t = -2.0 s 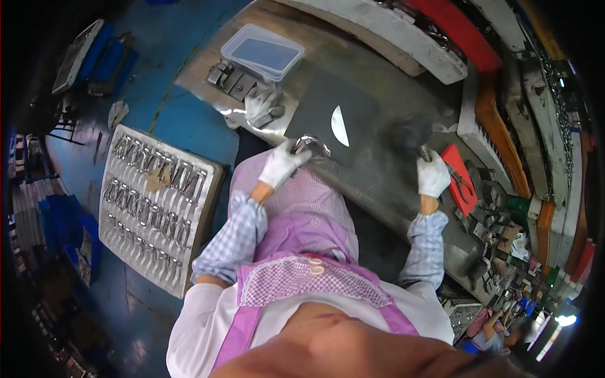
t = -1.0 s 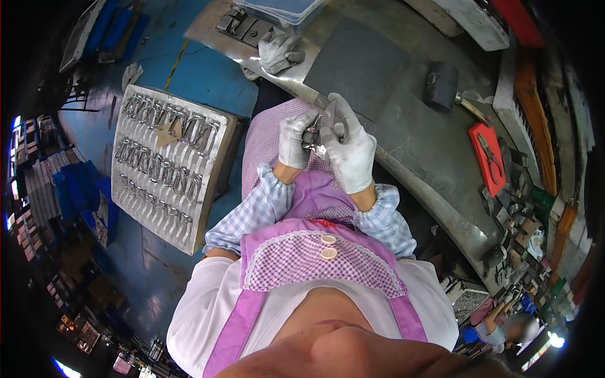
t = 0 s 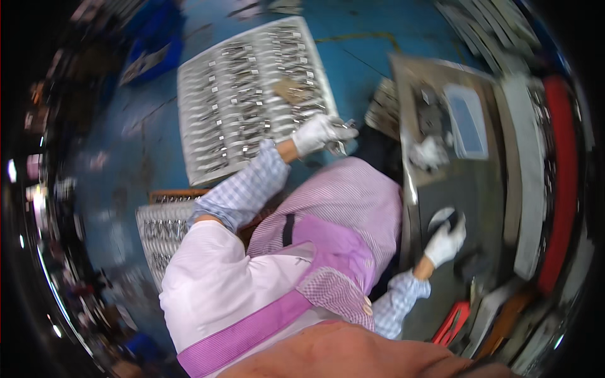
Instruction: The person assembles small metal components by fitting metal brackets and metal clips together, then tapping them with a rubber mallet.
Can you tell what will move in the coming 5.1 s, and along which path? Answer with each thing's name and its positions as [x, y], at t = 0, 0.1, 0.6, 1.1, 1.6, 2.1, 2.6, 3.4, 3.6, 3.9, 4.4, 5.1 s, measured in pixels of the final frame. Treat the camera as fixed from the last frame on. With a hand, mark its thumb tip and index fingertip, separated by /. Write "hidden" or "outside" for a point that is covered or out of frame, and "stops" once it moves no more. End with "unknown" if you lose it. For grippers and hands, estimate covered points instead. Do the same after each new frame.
half-moon metal plate: [441, 217] [443, 219] [448, 215] [454, 218] [445, 209] [445, 208] [444, 207] [438, 209] stops
bent chrome bracket: [340, 135] [280, 98] [187, 75] [208, 71] [196, 73] hidden hidden hidden hidden hidden hidden hidden
left hand: [353, 135]/[348, 138] [290, 104]/[285, 101] [184, 79]/[184, 76] [198, 76]/[202, 71] [182, 84]/[183, 81] [264, 96]/[271, 89] [441, 175]/[449, 184] unknown
right hand: [448, 224]/[461, 216] [452, 225]/[464, 216] [450, 221]/[461, 212] [453, 223]/[463, 215] [441, 219]/[453, 211] [442, 213]/[453, 214] [435, 212]/[453, 211] unknown

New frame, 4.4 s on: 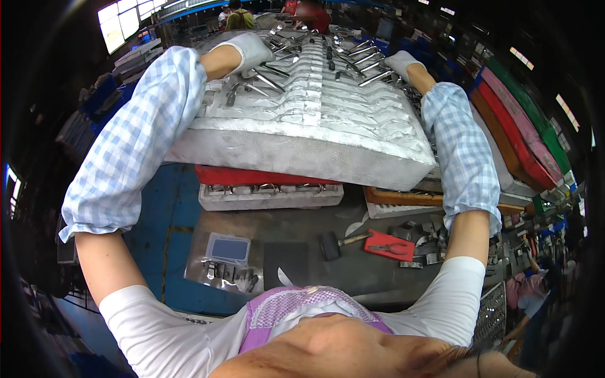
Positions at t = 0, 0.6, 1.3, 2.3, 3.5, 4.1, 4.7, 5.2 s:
bent chrome bracket: hidden hidden hidden hidden [370, 52] [452, 116] [297, 239] [304, 233]
bunch of chrome brackets: [265, 80] [276, 55] [170, 201] [267, 229] stops
bunch of chrome brackets: [375, 73] [433, 55] [326, 236] [299, 218] stops
left hand: [269, 65]/[262, 61] [273, 28]/[269, 33] [108, 158]/[125, 164] [262, 219]/[256, 216] [242, 229]/[240, 223] [192, 83]/[192, 79] [181, 244]/[185, 241] [267, 254]/[261, 258]
right hand: [383, 65]/[385, 67] [455, 57]/[451, 51] [333, 218]/[336, 220] [457, 124]/[454, 123] [384, 38]/[391, 42] [471, 105]/[467, 99] [303, 222]/[304, 225] [313, 231]/[322, 223]

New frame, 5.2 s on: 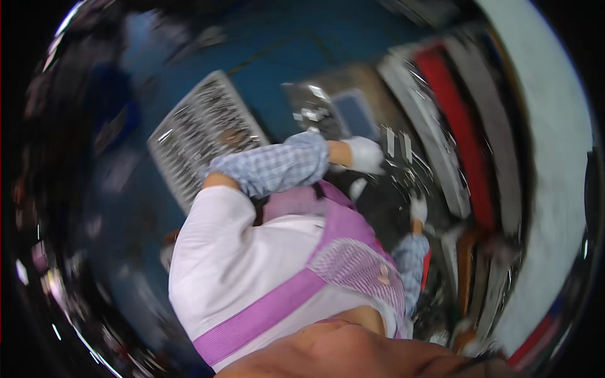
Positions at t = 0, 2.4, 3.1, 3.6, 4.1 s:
bent chrome bracket: hidden hidden [378, 208] [354, 219] [330, 212]
bent chrome bracket: [406, 181] [397, 163] stops
left hand: [380, 174]/[370, 166] [377, 188]/[380, 181] [380, 183]/[376, 173] [348, 227]/[352, 217] [327, 215]/[326, 214]
right hand: [412, 190]/[421, 191] [491, 331]/[496, 328] [392, 198]/[389, 194] [374, 214]/[372, 207] [400, 228]/[408, 223]

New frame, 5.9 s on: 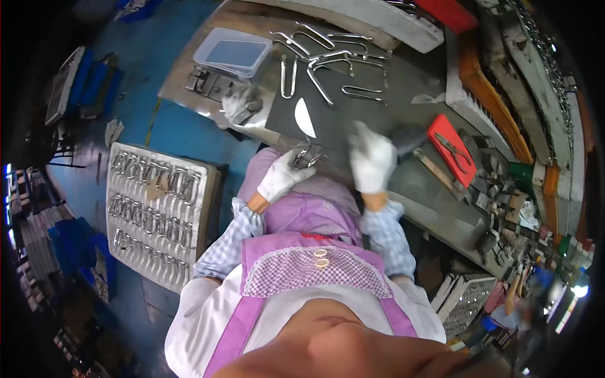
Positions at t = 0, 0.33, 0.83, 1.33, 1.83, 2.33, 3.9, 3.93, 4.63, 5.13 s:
black rubber mallet: [412, 145] [412, 145] [412, 145] [414, 156] [396, 122] [411, 152] stops
half-moon metal plate: [304, 117] [305, 140] [293, 161] [329, 145] [329, 145] [333, 141] [319, 124] stops
bent chrome bracket: [307, 156] [279, 161] [285, 177] [283, 144] [302, 126] [306, 147] [199, 214] [184, 227] [125, 257] [110, 265]
left hand: [310, 159]/[306, 155] [274, 149]/[280, 153] [283, 162]/[288, 157] [281, 149]/[276, 144] [300, 135]/[300, 135] [299, 151]/[300, 150] [211, 213]/[203, 207] [194, 221]/[189, 216] [132, 265]/[132, 262] [113, 268]/[112, 266]
right hand: [367, 141]/[376, 128] [302, 149]/[307, 129] [293, 173]/[290, 147] [418, 176]/[429, 163] [352, 161]/[356, 152] [340, 150]/[358, 131] [341, 125]/[344, 108] [346, 125]/[350, 110] [360, 125]/[362, 108] [363, 124]/[364, 106]

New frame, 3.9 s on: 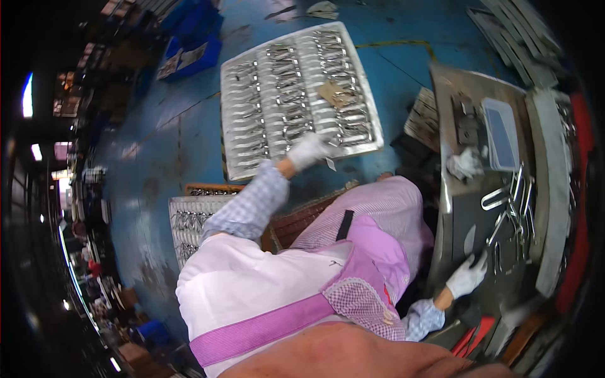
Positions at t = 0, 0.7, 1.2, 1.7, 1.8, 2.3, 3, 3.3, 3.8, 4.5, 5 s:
black rubber mallet: [465, 310] [465, 310] [465, 310] [465, 310] [465, 310] [465, 310] [465, 310] [473, 303] [473, 298] [485, 308] [485, 308]
half-moon metal plate: [470, 239] [470, 239] [470, 239] [470, 239] [470, 239] [470, 239] [470, 239] [470, 239] [470, 239] [455, 243] [447, 237]
bent chrome bracket: [331, 153] [235, 87] [214, 74] [244, 66] [238, 69] stops
bent chrome bracket: [496, 229] [496, 229] [496, 229] [496, 229] [496, 229] [496, 229] [459, 217] [466, 200] [450, 211] [432, 227] [424, 231]
left hand: [338, 158]/[334, 147] [226, 96]/[228, 94] [209, 76]/[210, 74] [236, 66]/[237, 60] [229, 65]/[229, 60] [247, 54]/[251, 49] [455, 228]/[449, 225] [464, 208]/[457, 196] [448, 213]/[448, 207] [444, 220]/[443, 222] [439, 220]/[438, 227]
right hand: [473, 255]/[485, 250] [473, 262]/[485, 256] [474, 263]/[487, 256] [475, 267]/[488, 261] [474, 264]/[488, 258] [474, 249]/[480, 246] [466, 294]/[474, 290] [462, 302]/[464, 305] [469, 288]/[477, 286] [456, 245]/[471, 236] [439, 242]/[458, 230]

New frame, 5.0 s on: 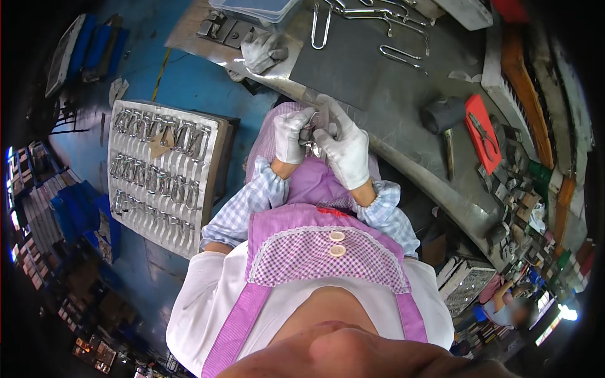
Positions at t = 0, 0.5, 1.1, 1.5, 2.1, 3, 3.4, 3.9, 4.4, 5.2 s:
black rubber mallet: [444, 120] [446, 122] [432, 124] [436, 118] [436, 118] [436, 118] [436, 118] [436, 118] [436, 118] [377, 96]
half-moon metal plate: [321, 118] [373, 97] [373, 97] [366, 103] [329, 119] hidden hidden [356, 83] [356, 83] hidden
bent chrome bracket: [308, 135] [320, 80] [330, 89] [331, 109] [315, 136] [132, 230] [128, 215] stops
bent chrome bracket: [320, 26] [320, 26] [320, 26] [320, 26] [320, 26] [320, 26] [320, 26] [320, 26] [321, 56] [326, 78]
left hand: [305, 114]/[316, 116] [319, 87]/[313, 86] [321, 98]/[306, 99] [332, 97]/[336, 103] [317, 120]/[321, 116] [129, 226]/[126, 225] [131, 220]/[130, 217] [119, 211]/[113, 204] [318, 66]/[316, 59] [315, 90]/[322, 78]
right hand: [321, 131]/[324, 101] [443, 144]/[455, 135] [434, 128]/[441, 127] [360, 105]/[375, 92] [329, 127]/[335, 100] [377, 64]/[378, 49] [372, 71]/[372, 56] [365, 22]/[373, 18] [315, 92]/[323, 78] [372, 120]/[385, 103]

